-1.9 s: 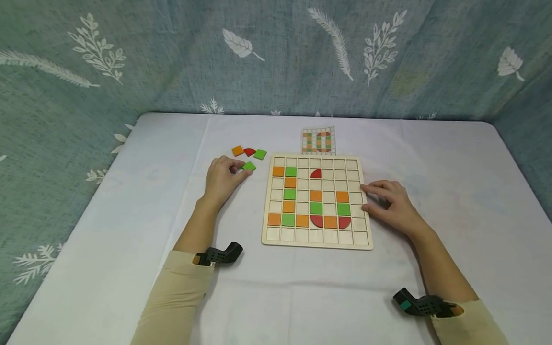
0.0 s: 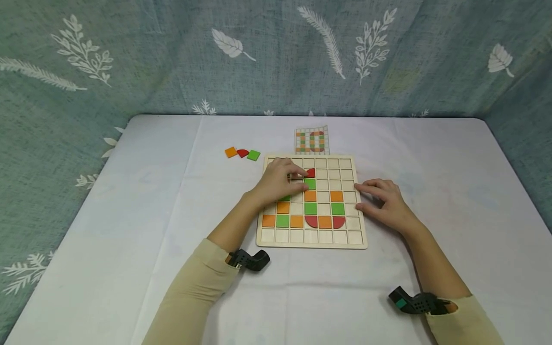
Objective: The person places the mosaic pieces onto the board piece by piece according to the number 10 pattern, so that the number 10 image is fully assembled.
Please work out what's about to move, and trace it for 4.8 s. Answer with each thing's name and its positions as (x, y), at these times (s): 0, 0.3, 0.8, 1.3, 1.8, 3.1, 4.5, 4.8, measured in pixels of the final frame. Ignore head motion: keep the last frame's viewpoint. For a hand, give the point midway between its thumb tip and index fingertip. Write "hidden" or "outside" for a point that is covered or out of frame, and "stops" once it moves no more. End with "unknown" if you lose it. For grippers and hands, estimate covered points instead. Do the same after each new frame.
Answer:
orange square tile: (230, 152) (230, 152) (230, 152) (230, 152) (230, 152) (288, 154) (322, 173) (322, 173)
left hand: (297, 181) (283, 171) (247, 155) (221, 151) (218, 154) (276, 157) (309, 170) (293, 163)

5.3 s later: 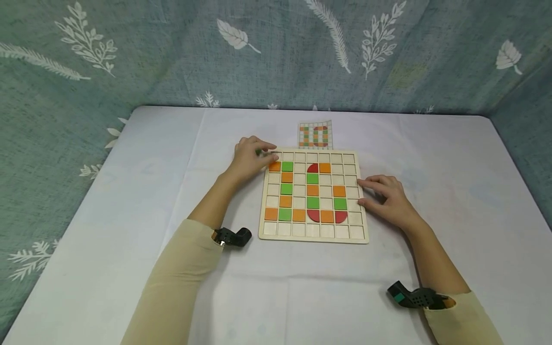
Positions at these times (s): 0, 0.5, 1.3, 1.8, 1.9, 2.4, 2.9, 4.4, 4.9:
red quarter-circle tile: (246, 146) (246, 146) (250, 151) (271, 152) (276, 154) (304, 159) (333, 168) stops
left hand: (266, 152) (239, 147) (239, 153) (261, 155) (266, 156) (293, 161) (322, 168) (299, 156) (271, 143)

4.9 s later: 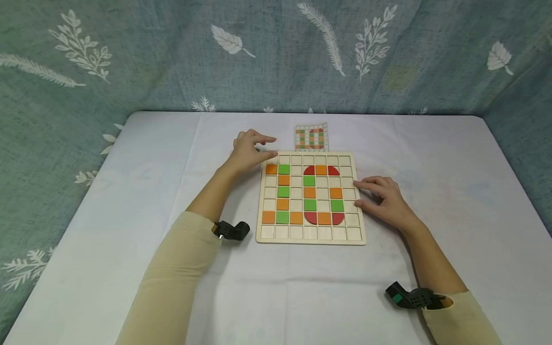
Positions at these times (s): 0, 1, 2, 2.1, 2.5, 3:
green square tile: (254, 153) (253, 153) (290, 174) (296, 177) (323, 180) hidden
left hand: (267, 146) (240, 154) (277, 176) (284, 179) (311, 182) unknown

